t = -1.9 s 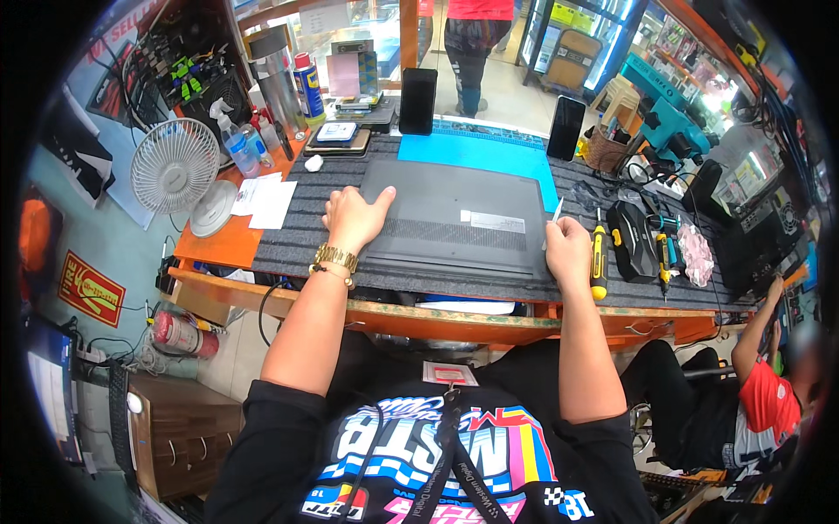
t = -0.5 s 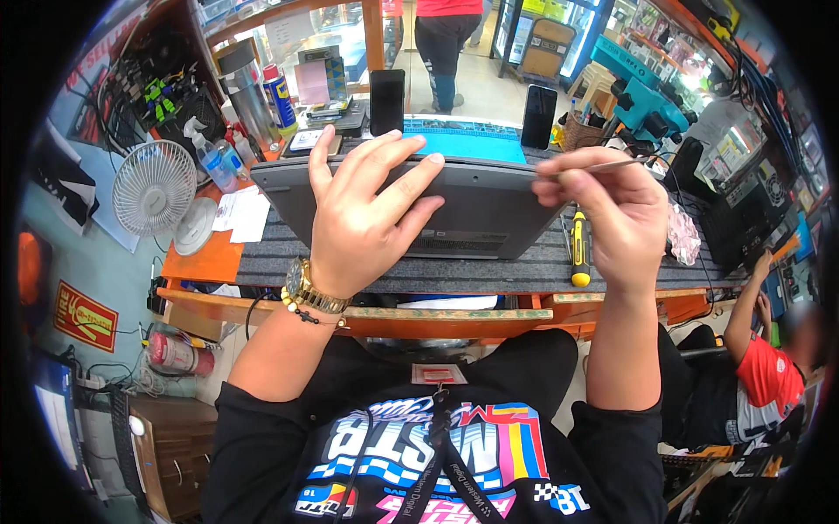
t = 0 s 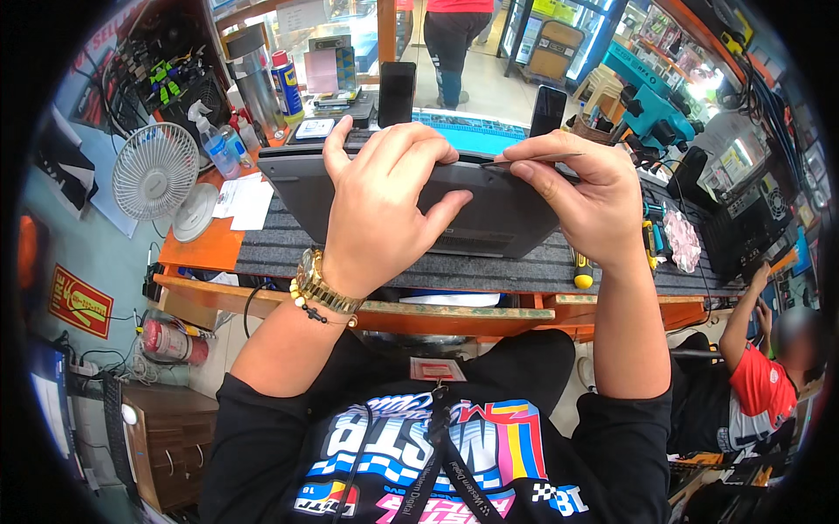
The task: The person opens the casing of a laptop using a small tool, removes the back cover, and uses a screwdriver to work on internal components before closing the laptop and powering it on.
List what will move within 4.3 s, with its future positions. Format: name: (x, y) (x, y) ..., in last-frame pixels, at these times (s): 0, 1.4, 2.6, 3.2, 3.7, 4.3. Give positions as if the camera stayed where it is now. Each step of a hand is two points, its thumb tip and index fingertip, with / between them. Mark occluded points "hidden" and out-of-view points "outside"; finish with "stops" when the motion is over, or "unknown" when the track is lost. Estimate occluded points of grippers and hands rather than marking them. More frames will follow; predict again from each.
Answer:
gray laptop: (452, 220) (457, 218) (466, 214) (471, 215) (464, 212) (378, 180)
gray laptop back cover: (452, 217) (457, 216) (466, 212) (471, 212) (464, 212) (378, 180)
thin metal pry tool: (531, 160) (516, 119) (610, 163) (601, 133) (618, 109) (322, 91)
left hand: (454, 199)/(445, 161) (456, 196)/(463, 164) (488, 180)/(458, 147) (493, 184)/(460, 146) (502, 180)/(460, 145) (507, 160)/(490, 102)
right hand: (521, 165)/(512, 153) (500, 128)/(499, 131) (599, 165)/(595, 160) (589, 139)/(589, 144) (603, 108)/(597, 103) (315, 108)/(324, 94)

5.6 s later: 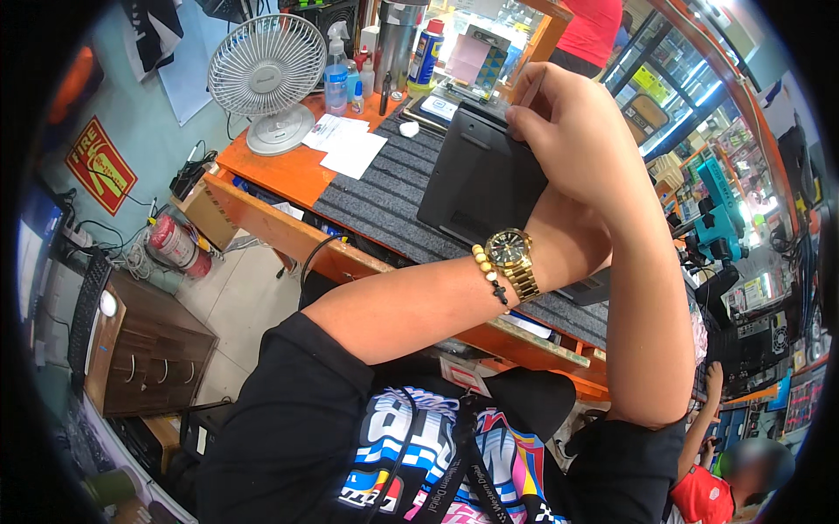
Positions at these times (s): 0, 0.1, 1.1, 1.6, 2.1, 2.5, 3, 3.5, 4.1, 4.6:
gray laptop: (514, 190) (516, 191) (511, 194) (518, 202) (521, 204) (523, 208) (515, 198) stops
gray laptop back cover: (514, 190) (516, 191) (511, 194) (518, 202) (522, 204) (523, 208) (515, 198) stops
thin metal pry tool: (528, 94) (533, 90) (513, 68) (447, 92) (441, 98) (445, 91) (451, 83) (451, 81) (450, 80) (466, 78)
left hand: (628, 227)/(632, 197) (623, 226)/(626, 197) (613, 225)/(612, 201) (624, 215)/(623, 179) (628, 216)/(624, 183) (629, 214)/(625, 189) (617, 208)/(613, 187) (616, 207)/(611, 187) (619, 211)/(612, 194) (618, 212)/(611, 195)
right hand: (518, 111)/(524, 107) (522, 105)/(532, 101) (502, 85)/(512, 78) (447, 109)/(451, 97) (446, 115)/(448, 107) (446, 127)/(442, 124) (456, 102)/(459, 92) (453, 105)/(451, 97) (450, 100)/(452, 92) (469, 91)/(478, 87)

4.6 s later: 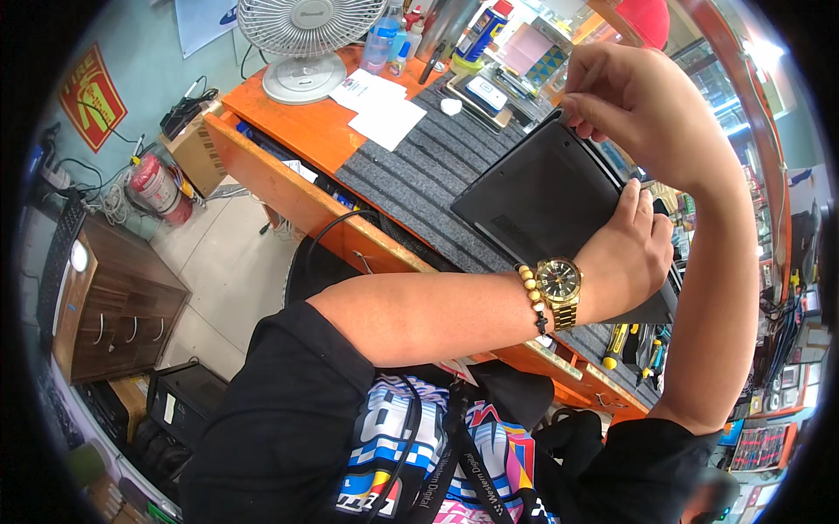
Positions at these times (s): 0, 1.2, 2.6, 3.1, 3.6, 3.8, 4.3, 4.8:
gray laptop: (561, 212) (558, 212) (551, 244) (534, 252) (532, 251) (532, 251) (540, 249) (543, 253)
gray laptop back cover: (561, 212) (558, 212) (553, 239) (536, 246) (535, 246) (537, 246) (561, 253) (563, 254)
thin metal pry tool: (574, 89) (583, 78) (609, 314) (603, 312) (611, 318) (611, 318) (605, 327) (605, 327)
left hand: (655, 255)/(651, 236) (649, 260)/(658, 228) (591, 212)/(566, 175) (569, 213)/(547, 182) (571, 214)/(545, 185) (574, 213)/(545, 183) (583, 216)/(551, 184) (584, 215)/(550, 185)
right hand: (574, 105)/(583, 104) (567, 87)/(574, 100) (598, 320)/(597, 329) (596, 319)/(598, 326) (594, 323)/(594, 321) (592, 323)/(593, 319) (590, 320)/(590, 319) (580, 322)/(590, 316)

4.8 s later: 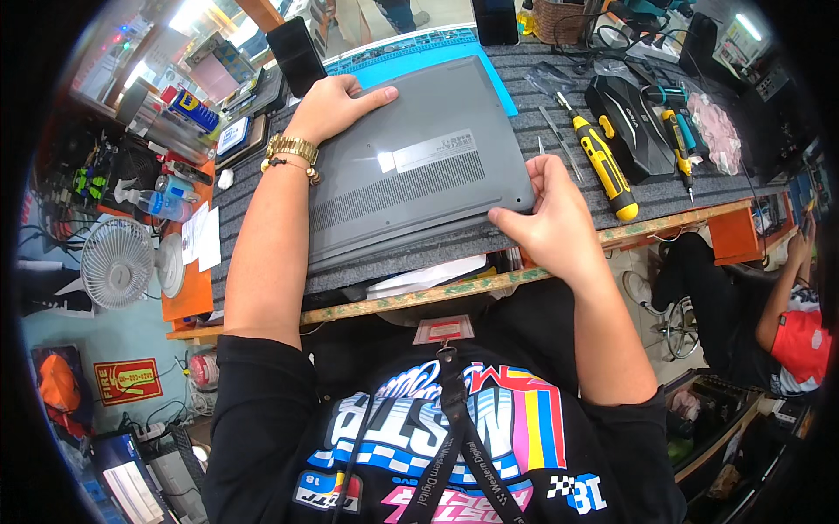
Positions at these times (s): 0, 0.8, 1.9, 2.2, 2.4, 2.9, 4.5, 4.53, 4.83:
gray laptop back cover: (409, 157) (412, 158) (411, 152) (408, 149) (404, 144) (390, 116) (393, 40) stops
left hand: (395, 95)/(349, 111) (396, 94)/(350, 110) (396, 93)/(352, 108) (397, 92)/(352, 105) (392, 86)/(348, 102) (349, 35)/(324, 59) (318, 14)/(296, 12) (319, 14)/(296, 11) (316, 16)/(287, 11)
right hand: (500, 204)/(521, 177) (486, 256)/(485, 221) (380, 288)/(370, 250) (357, 295)/(344, 256) (347, 298)/(334, 260) (364, 314)/(338, 289) (532, 230)/(538, 215) (540, 225)/(546, 209) (535, 217)/(539, 203)

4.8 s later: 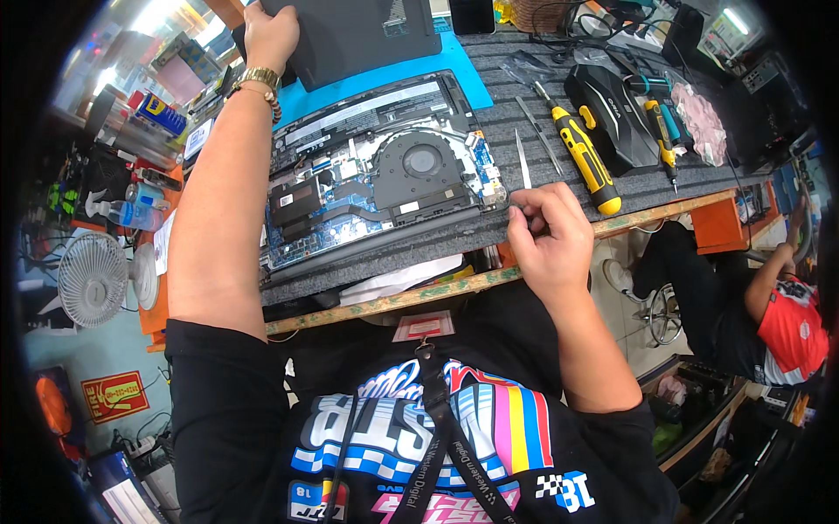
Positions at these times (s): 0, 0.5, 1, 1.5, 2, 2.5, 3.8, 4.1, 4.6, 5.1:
left hand: (284, 9)/(255, 6) (286, 9)/(262, 0) (281, 47)/(251, 27) (348, 110)/(348, 85) (402, 171)/(406, 155) (431, 237)/(432, 203) (365, 150)/(348, 123) (398, 180)/(394, 147) (430, 215)/(437, 175) (437, 233)/(448, 192)
right hand: (513, 213)/(516, 199) (513, 210)/(514, 196) (505, 203)/(505, 193) (531, 186)/(528, 185) (536, 181)/(534, 184) (502, 79)/(507, 77) (531, 202)/(530, 186) (558, 182)/(560, 168) (581, 163)/(601, 139) (586, 168)/(603, 147)

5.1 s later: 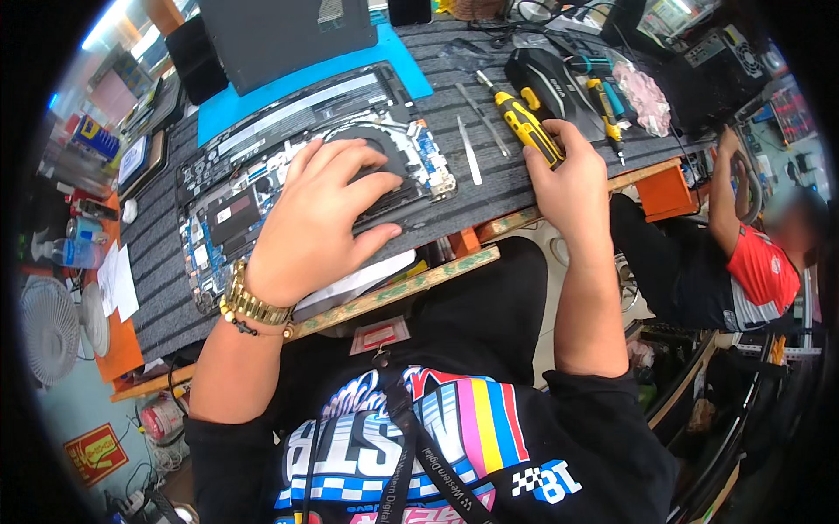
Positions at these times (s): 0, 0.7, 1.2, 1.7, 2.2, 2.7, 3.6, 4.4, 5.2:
large yellow and black screwdriver: (528, 128) (584, 137) (607, 108) (575, 107) (554, 109) (547, 105) (567, 111) (555, 136) (538, 134)
left hand: (386, 231)/(395, 186) (391, 231)/(400, 188) (395, 229)/(407, 189) (402, 227)/(433, 192) (398, 216)/(434, 190) (396, 213)/(430, 187) (449, 301)/(446, 281) (429, 274)/(416, 263) (184, 231)/(172, 221)
right hand: (533, 149)/(548, 126) (592, 143)/(615, 126) (573, 93)/(587, 90) (586, 64)/(576, 65) (532, 65)/(532, 71) (520, 70)/(525, 64) (557, 70)/(547, 71) (542, 142)/(568, 118) (542, 160)/(544, 131)

